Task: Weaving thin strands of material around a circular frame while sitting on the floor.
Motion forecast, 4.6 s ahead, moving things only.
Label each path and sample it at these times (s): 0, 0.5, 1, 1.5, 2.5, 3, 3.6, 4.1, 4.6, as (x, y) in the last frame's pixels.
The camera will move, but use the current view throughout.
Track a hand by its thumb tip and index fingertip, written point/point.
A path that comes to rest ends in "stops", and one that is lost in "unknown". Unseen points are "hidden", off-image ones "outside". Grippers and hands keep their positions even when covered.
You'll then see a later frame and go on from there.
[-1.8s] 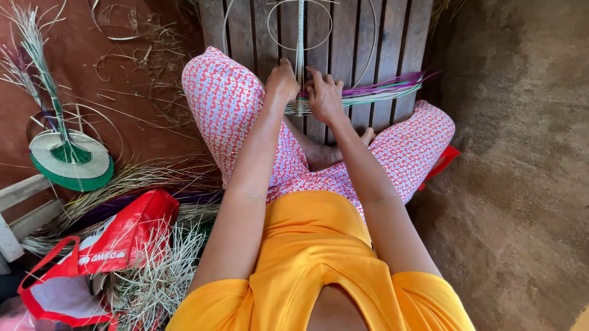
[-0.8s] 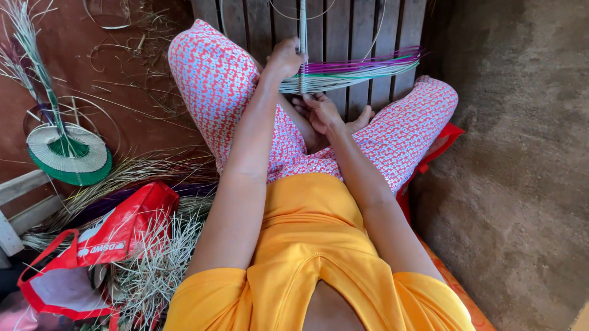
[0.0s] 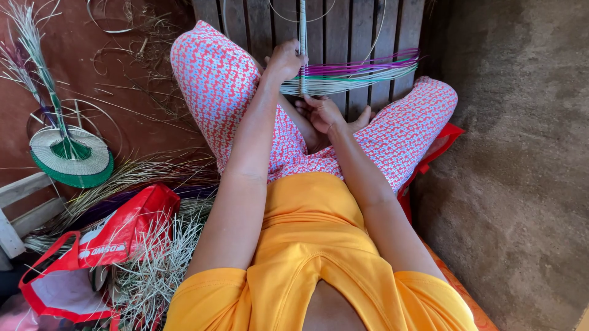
woven band of purple, green and white strands: (321, 78) (322, 79) (322, 80) (322, 85) (315, 94) (315, 96) (311, 108) (314, 113) (314, 113)
left hand: (306, 57)/(300, 54) (307, 58)/(303, 57) (310, 62)/(304, 59) (312, 75)/(301, 66) (293, 75)/(287, 65) (295, 83)/(289, 77) (290, 88)/(287, 81) unknown
right hand: (303, 95)/(302, 91) (305, 95)/(302, 92) (306, 95)/(302, 92) (302, 98)/(302, 94) (341, 83)/(343, 94) (376, 69)/(385, 69) (408, 105)/(428, 101) (409, 85)/(425, 80) (354, 82)/(357, 76)

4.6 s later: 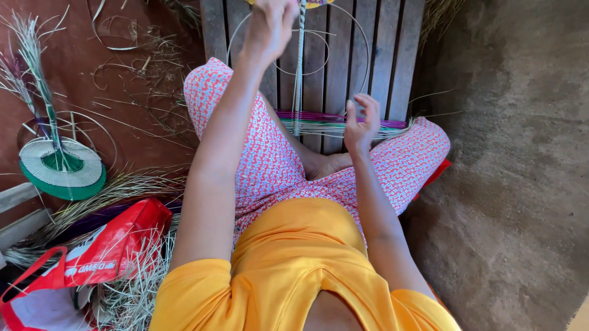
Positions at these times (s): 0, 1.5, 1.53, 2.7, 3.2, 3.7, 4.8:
thin purple strand: hidden (276, 107) (276, 107) (280, 118) (316, 113) (280, 120) (281, 112)
right hand: (351, 103)/(354, 98) (302, 114)/(299, 116) (308, 111)/(305, 114) (288, 118)/(285, 119) (376, 78)/(378, 78) (283, 124)/(279, 120) (383, 84)/(393, 71)

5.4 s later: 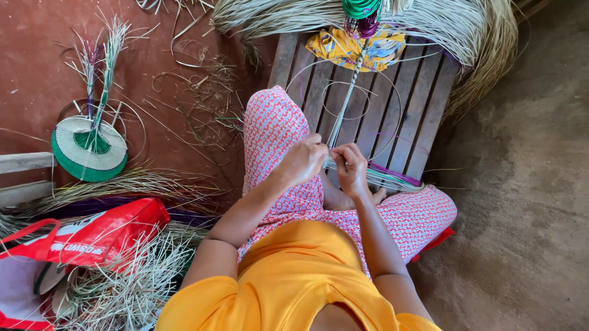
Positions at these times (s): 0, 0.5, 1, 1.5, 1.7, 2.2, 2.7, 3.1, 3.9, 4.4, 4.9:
thin purple strand: (329, 150) (343, 141) (336, 139) (343, 150) (347, 149) (357, 163) (324, 146) (317, 136) (317, 143) (299, 134) (313, 145)
left hand: (324, 154)/(325, 158) (300, 142)/(297, 148) (326, 142)/(332, 142) (318, 168)/(314, 172) (313, 179)/(309, 184) (292, 192)/(287, 196) (324, 151)/(321, 146) (171, 99)/(163, 102) (315, 142)/(315, 144) (247, 131)/(245, 140) (303, 154)/(306, 154)
right hand: (334, 150)/(332, 150) (381, 136)/(381, 139) (339, 142)/(337, 141) (365, 131)/(363, 132) (375, 129)/(374, 130) (424, 133)/(424, 133) (353, 148)/(349, 131) (464, 165)/(463, 169) (322, 142)/(321, 144) (350, 134)/(350, 136) (317, 150)/(315, 152)

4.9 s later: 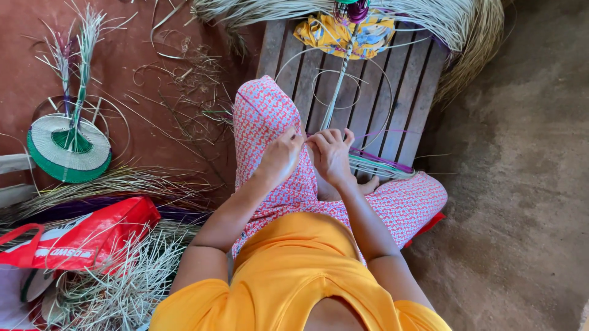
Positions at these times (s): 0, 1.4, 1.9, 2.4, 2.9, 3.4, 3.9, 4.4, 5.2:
thin purple strand: (306, 138) (300, 160) (291, 144) (319, 144) (338, 148) (353, 151) (316, 164) (349, 152) (332, 154)
left hand: (296, 147)/(299, 147) (291, 164)/(289, 169) (228, 147)/(232, 145) (312, 152)/(316, 147) (310, 173)/(310, 176) (295, 182)/(296, 185) (306, 167)/(307, 169) (292, 189)/(292, 191) (310, 170)/(308, 175)
right hand: (310, 143)/(309, 144) (314, 148)/(312, 148) (350, 137)/(350, 137) (321, 147)/(320, 148) (368, 124)/(367, 123) (419, 120)/(419, 123) (325, 158)/(318, 156) (420, 114)/(417, 118) (352, 138)/(351, 138)

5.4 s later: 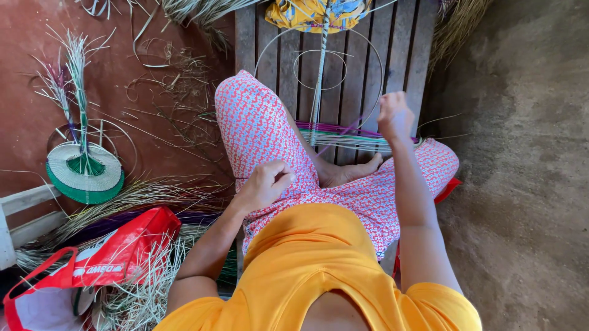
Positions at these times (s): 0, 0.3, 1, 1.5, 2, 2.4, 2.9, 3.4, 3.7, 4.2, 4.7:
thin purple strand: (335, 141) (328, 134) hidden hidden (335, 119) (316, 124) (322, 112) (325, 114) (325, 114) (323, 112) (320, 113)
left hand: (291, 175)/(290, 180) (285, 159)/(286, 164) (261, 121)/(262, 122) (274, 134)/(272, 137) (272, 120)/(264, 128) (316, 128)/(311, 131) (309, 105)/(309, 103) (312, 109)/(309, 109) (310, 108)/(310, 114) (311, 111)/(312, 114) (304, 94)/(305, 98)
right hand: (385, 99)/(385, 101) (388, 106)/(386, 114) (446, 135)/(447, 133) (456, 107)/(475, 109) (395, 117)/(404, 122) (316, 127)/(313, 125) (331, 119)/(331, 118) (336, 120)/(338, 122) (333, 118)/(334, 119) (330, 116)/(329, 115) (324, 115)/(326, 117)

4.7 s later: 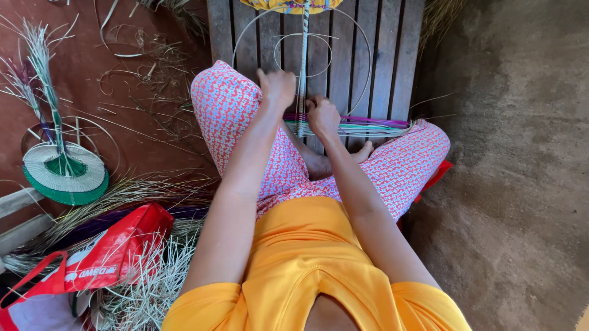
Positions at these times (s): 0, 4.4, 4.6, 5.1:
thin purple strand: hidden hidden (306, 18) (273, 26)
left hand: (285, 80)/(287, 84) outside (323, 62)/(318, 72) (271, 121)/(273, 121)
right hand: (308, 101)/(311, 104) (395, 105)/(411, 101) (353, 102)/(355, 86) (334, 104)/(325, 106)

